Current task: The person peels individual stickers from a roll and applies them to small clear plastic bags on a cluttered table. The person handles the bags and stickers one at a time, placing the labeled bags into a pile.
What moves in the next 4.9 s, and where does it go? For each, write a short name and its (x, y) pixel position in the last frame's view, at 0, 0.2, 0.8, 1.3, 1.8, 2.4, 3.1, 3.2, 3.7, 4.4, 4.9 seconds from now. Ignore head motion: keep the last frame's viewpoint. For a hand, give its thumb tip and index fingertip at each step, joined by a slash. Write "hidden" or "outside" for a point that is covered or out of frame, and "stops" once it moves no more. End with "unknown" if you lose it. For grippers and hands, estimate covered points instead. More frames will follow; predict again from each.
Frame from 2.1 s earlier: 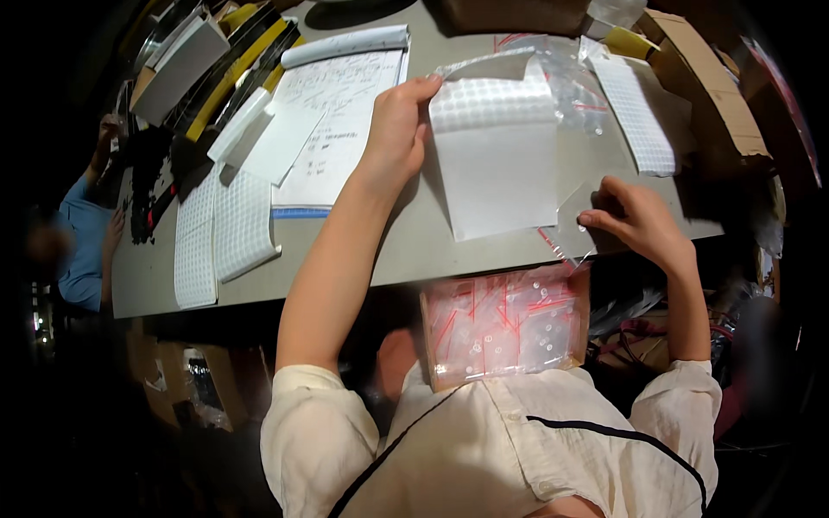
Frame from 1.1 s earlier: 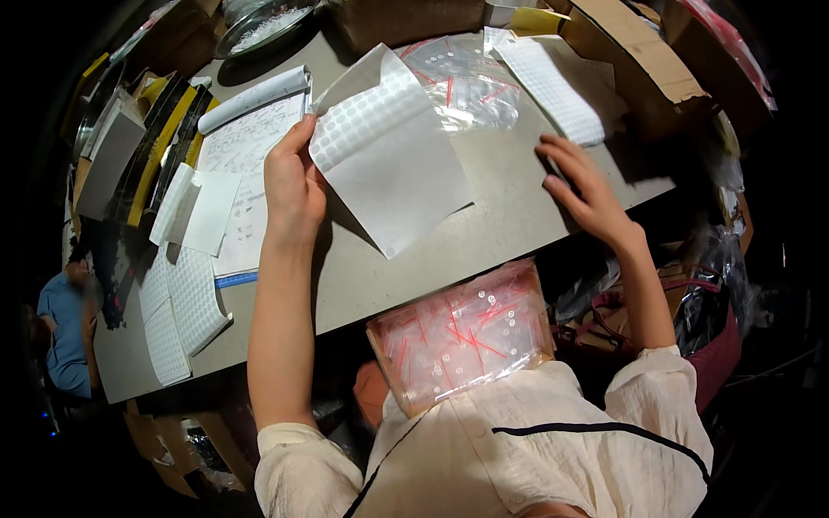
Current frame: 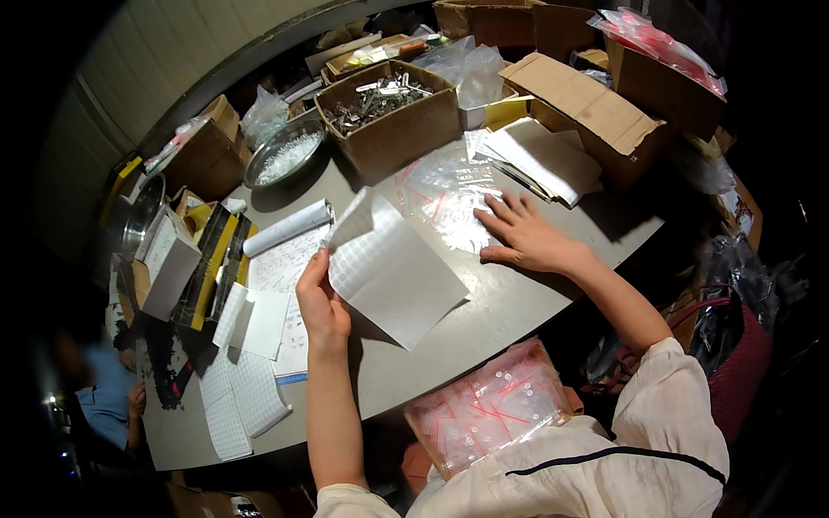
white sheet of round stickers: (392, 269) (401, 298) (426, 361) (429, 370) (434, 374) (441, 372) (438, 368) (434, 369) (414, 375) (439, 392) (440, 390)
small clear zip bag: (469, 233) (461, 267) hidden hidden hidden hidden hidden (456, 319) (454, 322) hidden hidden
left hand: (318, 251)/(329, 244) (332, 276)/(342, 273) (359, 347)/(366, 356) (373, 338)/(383, 349) (379, 343)/(387, 349) (391, 340)/(401, 351) (387, 337)/(399, 342) (376, 337)/(389, 340) (346, 357)/(358, 353) (397, 372)/(400, 369) (398, 349)/(401, 352)
right hand: (483, 257)/(483, 209) (470, 305)/(451, 267) (465, 317)/(463, 293) (471, 325)/(461, 319) (483, 339)/(455, 321) (495, 328)/(470, 320) (494, 314)/(480, 303) (498, 301)/(483, 291) (470, 300)/(463, 279) (456, 343)/(444, 322) (459, 343)/(437, 337)

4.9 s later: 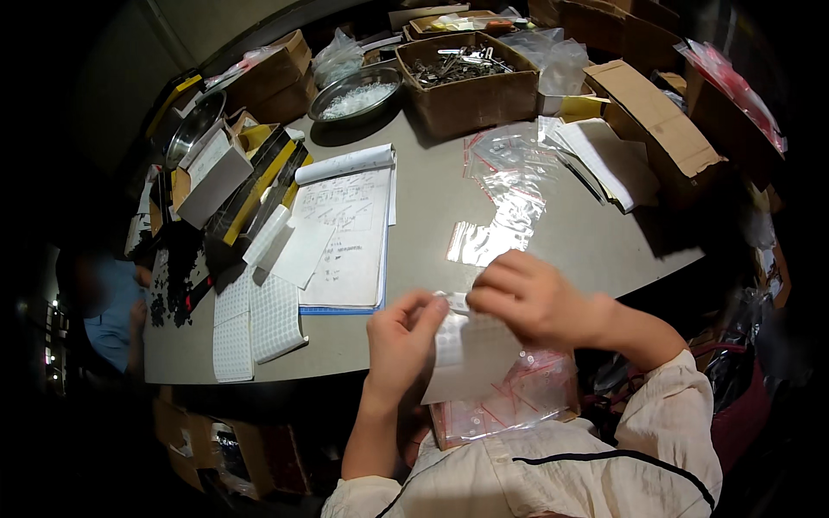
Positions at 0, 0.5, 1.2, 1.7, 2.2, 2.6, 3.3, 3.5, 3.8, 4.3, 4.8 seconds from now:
white sheet of round stickers: (469, 352) (424, 340) (421, 343) (422, 339) (420, 342) (480, 336) (496, 324) (497, 320) (491, 316) (476, 317) (465, 310)
small clear zip bag: hidden (517, 311) (510, 315) (510, 321) (503, 333) hidden hidden hidden hidden hidden hidden
left hand: (437, 301)/(438, 306) (358, 302)/(363, 306) (355, 303)/(359, 308) (354, 301)/(360, 302) (354, 301)/(362, 300) (444, 289)/(450, 292) (478, 261)/(486, 263) (480, 260)/(485, 262) (468, 252)/(475, 257) (466, 249)/(468, 263) (439, 234)/(440, 247)
right hand: (500, 310)/(483, 296) (534, 314)/(528, 305) (527, 318)/(537, 290) (518, 248)/(513, 238) (536, 344)/(542, 300) (506, 278)/(507, 260) (492, 263)/(493, 250) (493, 260)/(493, 248) (491, 260)/(479, 243) (501, 259)/(480, 256) (531, 220)/(539, 210)

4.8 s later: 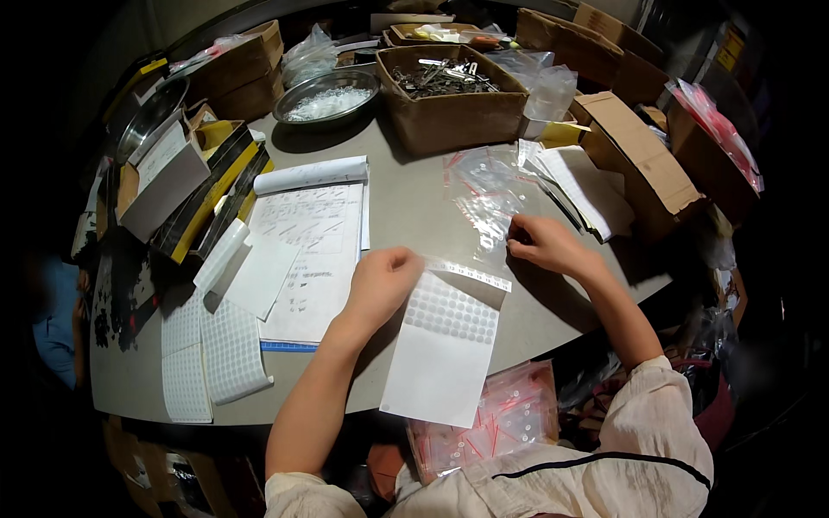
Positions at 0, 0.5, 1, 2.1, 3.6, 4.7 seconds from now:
white sheet of round stickers: (444, 343) (434, 271) (423, 265) (437, 298) (465, 333) (442, 331)
small clear zip bag: (492, 233) (490, 226) (497, 258) hidden hidden hidden
left hand: (417, 262)/(416, 275) (367, 220)/(376, 225) (354, 218)/(367, 218) (382, 228)/(392, 241) (432, 264)/(435, 257) (406, 257)/(406, 260)
right hand: (509, 248)/(516, 238) (510, 243)/(512, 230) (513, 255)/(511, 244) (489, 261)/(477, 210) (459, 255)/(447, 248) (515, 228)/(514, 220)

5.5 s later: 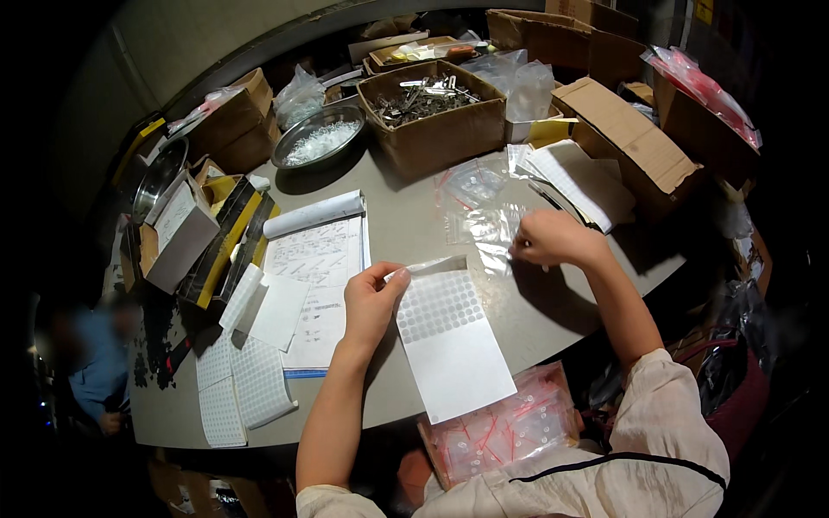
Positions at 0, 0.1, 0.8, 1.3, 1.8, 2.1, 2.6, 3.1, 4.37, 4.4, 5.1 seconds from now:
white sheet of round stickers: (449, 337) (455, 339) (467, 348) (465, 358) (461, 352) (464, 346) (453, 339) (455, 348) (459, 340) stops
small clear zip bag: (497, 243) (499, 254) (509, 267) (490, 328) stops
small clear zip bag: hidden hidden hidden hidden (465, 223) (468, 222) (475, 252) hidden (501, 303) (501, 303) hidden
small clear zip bag: hidden hidden hidden hidden hidden hidden hidden hidden (507, 213) (512, 217) (525, 248)
left hand: (406, 273)/(409, 275) (411, 274)/(414, 277) (429, 282)/(429, 283) (442, 290)/(440, 288) (428, 284)/(426, 286) (424, 280)/(422, 279) (414, 270)/(414, 273) (423, 279)/(422, 279) (411, 276)/(410, 279) stops
right hand: (520, 250)/(529, 248) (522, 259)/(531, 257) (533, 277)/(537, 240) (488, 292)/(485, 279) (478, 283)/(475, 281) (483, 227)/(483, 216) (489, 261)/(505, 247) (474, 280)/(476, 266) (510, 228)/(504, 216) (516, 238)/(510, 224) (528, 273)/(549, 254)

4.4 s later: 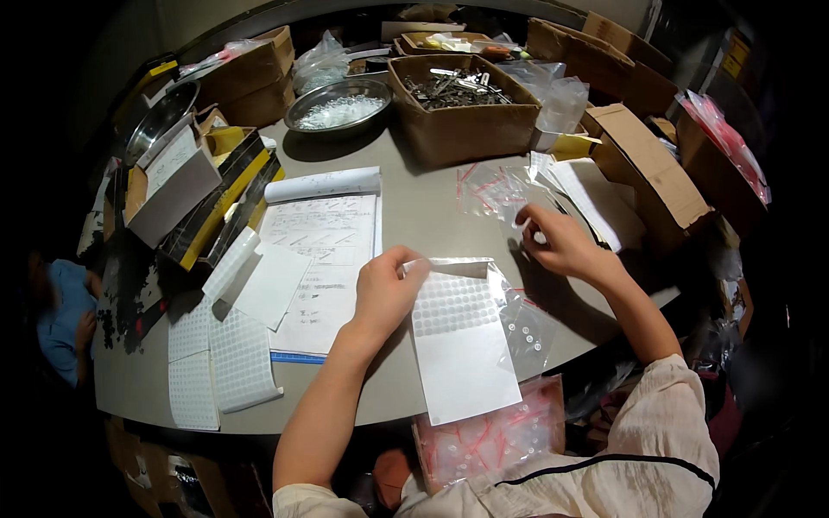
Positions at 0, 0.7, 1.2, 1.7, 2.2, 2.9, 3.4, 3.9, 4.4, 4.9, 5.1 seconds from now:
small clear zip bag: (523, 223) (530, 255) (540, 258) hidden hidden hidden hidden hidden hidden hidden hidden
small clear zip bag: hidden (498, 196) (497, 197) (512, 277) (508, 273) (508, 273) (508, 273) (508, 273) (508, 273) hidden hidden
small clear zip bag: hidden hidden hidden hidden hidden (499, 193) (497, 196) (513, 201) (502, 205) (525, 238) (525, 238)
left hand: (422, 266)/(419, 269) (425, 269)/(421, 272) (425, 265)/(420, 269) (437, 268)/(434, 272) (437, 271)/(434, 272) (434, 277)/(431, 280) (427, 269)/(424, 271) (434, 273)/(431, 276) (434, 275)/(431, 274) (435, 275)/(432, 277) (439, 274)/(441, 271)
right hand: (528, 243)/(524, 229) (534, 280)/(555, 264) (523, 198)/(518, 190) (529, 284)/(550, 270) (503, 277)/(508, 263) (514, 295)/(499, 282) (519, 215)/(514, 205) (534, 220)/(532, 214) (520, 227)/(518, 218) (541, 254)/(542, 247) (537, 245)/(539, 238)

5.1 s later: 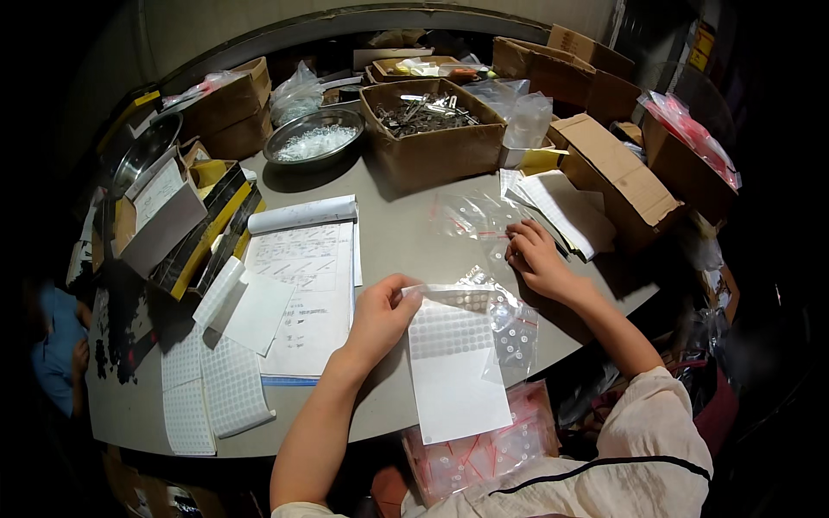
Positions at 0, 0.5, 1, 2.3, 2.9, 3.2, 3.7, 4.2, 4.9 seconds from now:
small clear zip bag: (500, 254) (487, 282) hidden hidden hidden hidden hidden hidden hidden
small clear zip bag: hidden hidden (505, 223) (505, 223) (499, 242) (501, 256) (508, 276) (506, 300) (506, 300)
left hand: (418, 294)/(420, 292) (418, 293)/(412, 304) (422, 292)/(417, 308) (425, 298)/(418, 310) (417, 292)/(412, 307) stops
right hand: (513, 259)/(514, 252) (484, 281)/(478, 256) (447, 302)/(449, 285) (448, 307)/(448, 296) (496, 254)/(494, 248) (510, 245)/(507, 229) (535, 278)/(535, 279) (502, 267)/(509, 255) (508, 241)/(506, 232)

